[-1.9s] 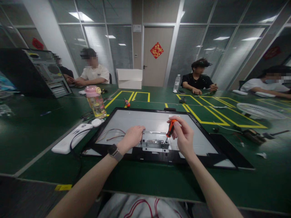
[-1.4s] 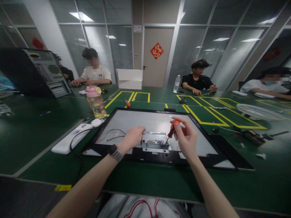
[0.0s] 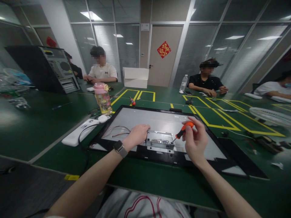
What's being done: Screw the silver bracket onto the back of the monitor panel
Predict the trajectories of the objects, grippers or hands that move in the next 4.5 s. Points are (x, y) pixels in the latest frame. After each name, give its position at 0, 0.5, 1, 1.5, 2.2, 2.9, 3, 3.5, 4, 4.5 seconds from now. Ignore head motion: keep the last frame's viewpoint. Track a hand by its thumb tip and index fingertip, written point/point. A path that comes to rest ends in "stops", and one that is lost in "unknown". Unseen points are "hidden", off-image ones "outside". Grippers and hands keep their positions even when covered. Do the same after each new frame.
right hand: (187, 127)/(186, 119) (184, 128)/(185, 124) (183, 131)/(183, 124) (180, 132)/(182, 124) (180, 132)/(182, 124) (178, 133)/(183, 124) (177, 133)/(182, 124) (186, 131)/(183, 121) stops

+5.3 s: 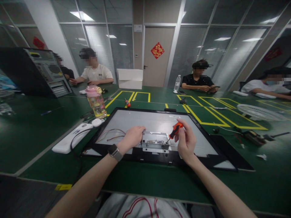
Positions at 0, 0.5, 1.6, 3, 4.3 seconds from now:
right hand: (180, 129)/(176, 121) (174, 128)/(174, 122) (181, 123)/(177, 119) stops

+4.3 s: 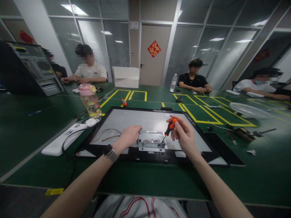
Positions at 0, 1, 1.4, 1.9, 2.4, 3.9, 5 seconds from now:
right hand: (175, 123)/(171, 117) (170, 122)/(163, 117) (167, 121)/(163, 120) (168, 120)/(168, 123) (168, 121)/(165, 122) (169, 120)/(163, 118) (163, 127)/(160, 117)

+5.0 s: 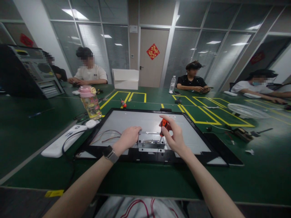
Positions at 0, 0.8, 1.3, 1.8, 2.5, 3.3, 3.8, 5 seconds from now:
orange and black screwdriver: (162, 131) (155, 131) (150, 132) (145, 130) (151, 130) stops
right hand: (162, 127)/(160, 118) (160, 127)/(160, 120) (153, 130)/(149, 121) (144, 127)/(140, 120) (155, 122)/(149, 118) (153, 124)/(148, 120) (154, 122)/(149, 118) (153, 123)/(151, 122)

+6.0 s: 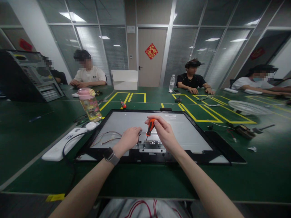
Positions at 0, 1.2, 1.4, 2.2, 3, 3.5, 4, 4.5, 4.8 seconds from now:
right hand: (154, 121)/(148, 118) (155, 121)/(150, 120) (152, 124)/(149, 123) (154, 124)/(148, 117) (153, 123)/(149, 122) (153, 123)/(148, 117) (155, 124)/(150, 120) (151, 125)/(149, 122) (151, 127)/(147, 124)

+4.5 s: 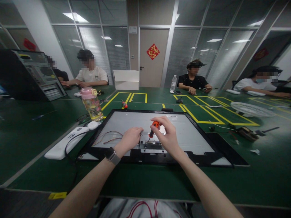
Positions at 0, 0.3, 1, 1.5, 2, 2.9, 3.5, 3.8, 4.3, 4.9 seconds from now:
orange and black screwdriver: (152, 133) (148, 132) (164, 128) (167, 129) (168, 128) (168, 128) (167, 128) (163, 124) (160, 127) (156, 130)
left hand: (139, 133)/(143, 131) (139, 133)/(142, 133) (138, 134)/(137, 136) (138, 146)/(137, 146) (139, 143)/(140, 143) (144, 146)/(146, 150) (144, 146)/(144, 150) (143, 146)/(143, 150) (144, 146)/(144, 149) (140, 134)/(141, 136)
right hand: (152, 126)/(151, 122) (152, 127)/(149, 124) (170, 116)/(168, 113) (170, 118)/(170, 119) (168, 120)/(169, 120) (168, 118)/(170, 121) (168, 119)/(171, 121) (170, 118)/(171, 119) (163, 119)/(166, 112) (157, 124)/(159, 116)

